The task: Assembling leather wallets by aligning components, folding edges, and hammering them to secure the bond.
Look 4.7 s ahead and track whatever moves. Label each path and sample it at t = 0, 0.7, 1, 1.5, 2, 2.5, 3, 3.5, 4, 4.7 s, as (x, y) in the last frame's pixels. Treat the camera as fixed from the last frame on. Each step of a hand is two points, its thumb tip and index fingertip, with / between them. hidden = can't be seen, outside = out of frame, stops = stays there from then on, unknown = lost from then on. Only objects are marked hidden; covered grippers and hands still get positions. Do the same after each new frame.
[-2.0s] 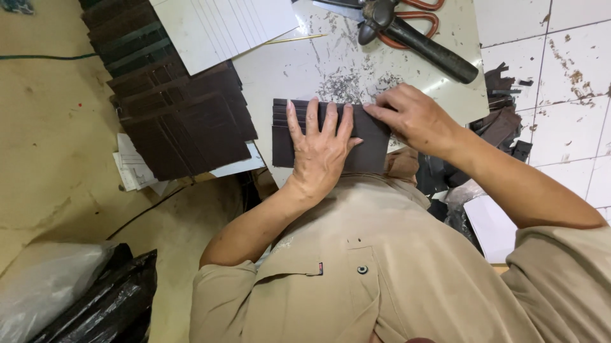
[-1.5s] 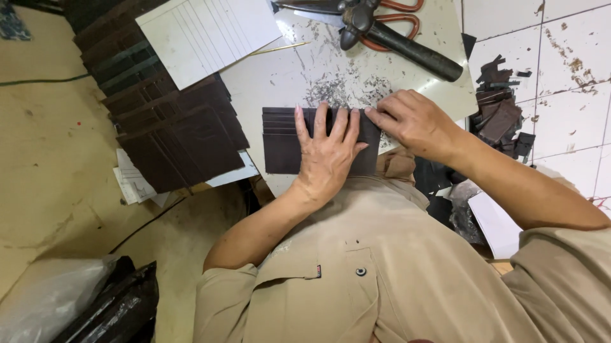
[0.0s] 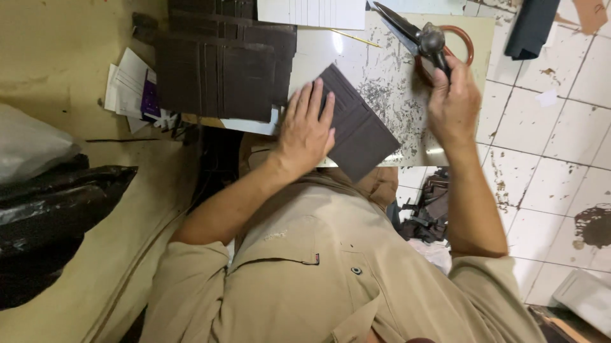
black-handled hammer: (442, 65) (354, 67) (359, 82) (385, 102) (391, 117) (396, 127) (412, 151) (420, 165) (405, 140) (385, 105)
left hand: (335, 131)/(332, 94) (333, 115)/(330, 89) (334, 114)/(331, 89) (356, 137)/(356, 111) (359, 135)/(361, 114) (359, 138)/(363, 115) (362, 137)/(364, 115) (364, 138)/(365, 114) (363, 137)/(363, 115) (359, 140)/(363, 114)
right hand: (435, 73)/(440, 61) (352, 73)/(350, 45) (363, 87)/(362, 61) (388, 104)/(389, 81) (389, 120)/(391, 97) (395, 130)/(398, 106) (410, 155)/(417, 133) (416, 168)/(422, 149) (405, 146)/(407, 122) (384, 106)/(386, 81)

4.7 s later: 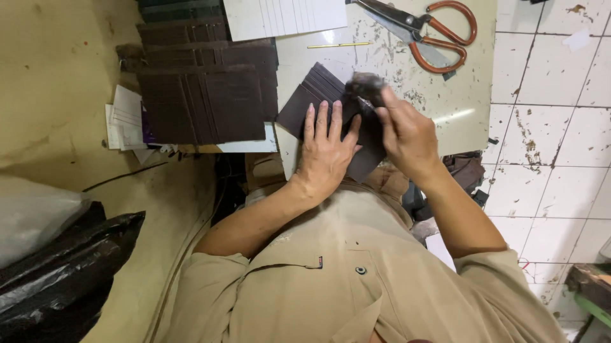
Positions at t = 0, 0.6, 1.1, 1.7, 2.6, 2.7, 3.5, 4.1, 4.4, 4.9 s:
dark brown leather wallet panel: (334, 122) (344, 125) (349, 128) (352, 141) (354, 129) stops
black-handled hammer: (382, 107) (446, 45) (459, 29) (460, 46) stops
white lined card template: (284, 15) (284, 15) (284, 15) (284, 15) (375, 121) (370, 144) (356, 126) stops
thin yellow marking stick: (339, 45) (339, 45) (339, 45) (333, 45) hidden hidden hidden (402, 131) stops
left hand: (360, 145)/(360, 118) (349, 117)/(364, 91) (348, 125)/(358, 82) (353, 117)/(340, 109) (358, 86)/(364, 74) (357, 137)/(356, 107) (328, 165)/(311, 125) stops
right hand: (380, 110)/(378, 83) (439, 50)/(445, 21) (446, 37)/(460, 8) (344, 47)/(345, 46) (419, 136)/(439, 102) (418, 139)/(424, 128) (397, 130)/(409, 107) (390, 127)/(399, 102) (390, 126)/(397, 100) (392, 132)/(399, 107)

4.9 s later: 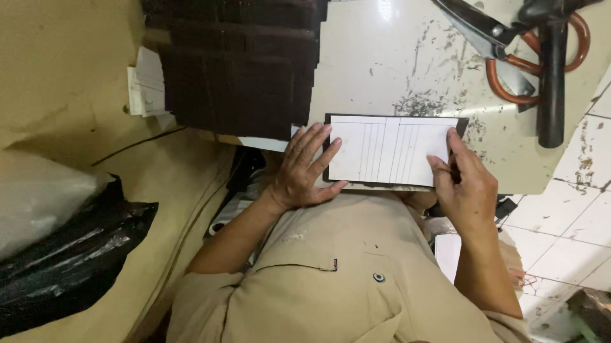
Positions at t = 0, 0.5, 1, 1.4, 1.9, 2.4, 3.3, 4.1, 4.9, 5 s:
left hand: (349, 181)/(342, 142) (349, 179)/(343, 141) (350, 179)/(344, 138) (350, 180)/(342, 143) (349, 183)/(342, 150) (348, 184)/(340, 150) (350, 182)/(344, 143) (352, 180)/(345, 142) (394, 174)/(390, 145) (401, 175)/(403, 144)
right hand: (434, 159)/(451, 134) (433, 157)/(450, 133) (433, 156)/(451, 129) (431, 159)/(450, 132) (424, 167)/(449, 136) stops

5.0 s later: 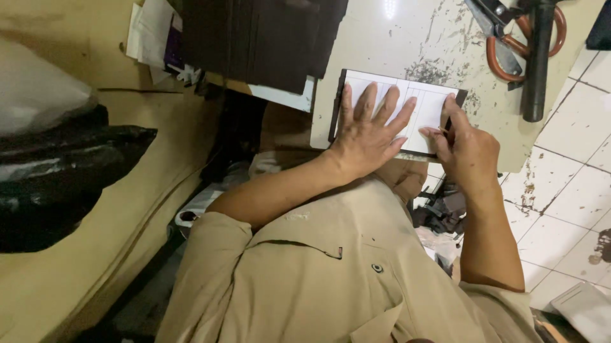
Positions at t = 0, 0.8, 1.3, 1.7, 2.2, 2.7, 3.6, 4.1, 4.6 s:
thin yellow marking stick: (439, 131) (334, 135) (340, 109) (345, 86) (351, 64) (372, 57) (413, 160) (361, 156) (378, 153)
left hand: (403, 139)/(412, 101) (382, 126)/(418, 101) (408, 131)/(398, 115) (409, 143)/(417, 110) (406, 145)/(410, 113) (406, 143)/(412, 107) (366, 130)/(404, 131) (361, 132)/(400, 129) (358, 131)/(395, 127)
right hand: (426, 132)/(446, 101) (341, 129)/(339, 129) (349, 120)/(348, 120) (350, 84)/(356, 88) (350, 59)/(363, 67) (386, 51)/(381, 57) (445, 158)/(429, 157) (366, 159)/(360, 158) (394, 161)/(387, 158)

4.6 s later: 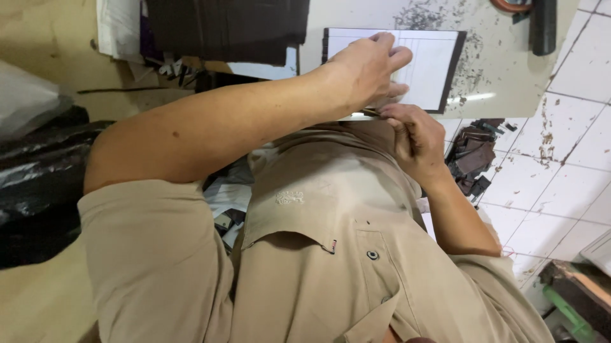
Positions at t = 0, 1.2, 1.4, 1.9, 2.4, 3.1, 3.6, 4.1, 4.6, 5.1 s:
dark brown leather wallet panel: (391, 71) (391, 71) (391, 71) (391, 71) (391, 71) (391, 71) (391, 71) (391, 71) (387, 82) (552, 93)
white lined card template: (391, 70) (387, 69) (387, 69) (389, 68) (388, 68) (393, 69) outside (210, 21) (276, 38) (303, 37)
thin yellow marking stick: (376, 112) (453, 114) (459, 115) (497, 59) (480, 49) hidden hidden hidden hidden hidden
left hand: (353, 94)/(393, 84) (369, 76)/(426, 95) (375, 77)/(432, 97) (367, 71)/(429, 95) (366, 71)/(427, 93) (356, 73)/(437, 67) (253, 39)/(241, 36) (203, 68)/(197, 70) (255, 78)/(249, 73) (280, 70)/(265, 65)
right hand: (394, 118)/(387, 116) (466, 121)/(463, 121) (476, 121)/(470, 118) (511, 71)/(500, 65) (483, 58)/(477, 55) (498, 129)/(492, 126) (520, 67)/(538, 41) (522, 35)/(540, 3) (369, 86)/(384, 35) (582, 112)/(608, 123)

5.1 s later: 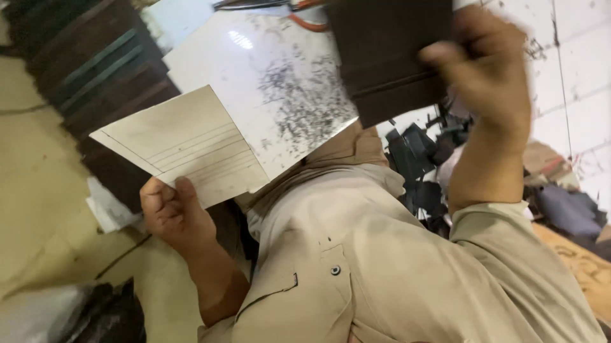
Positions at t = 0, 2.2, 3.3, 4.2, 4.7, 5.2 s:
black-handled hammer: (341, 8) (341, 8) (309, 2) (255, 90) (291, 90) (300, 82)
white lined card template: (189, 145) outside (161, 45) stops
dark teal leather wallet panel: hidden outside (274, 125) (256, 118) (259, 117) (261, 118)
left hand: (179, 181)/(170, 183) outside (233, 133)/(223, 126) (266, 122)/(252, 104) stops
right hand: (420, 52)/(445, 45) (224, 7)/outside (267, 3)/outside (269, 95)/(253, 71) (304, 94)/(289, 69) (310, 86)/(295, 64)

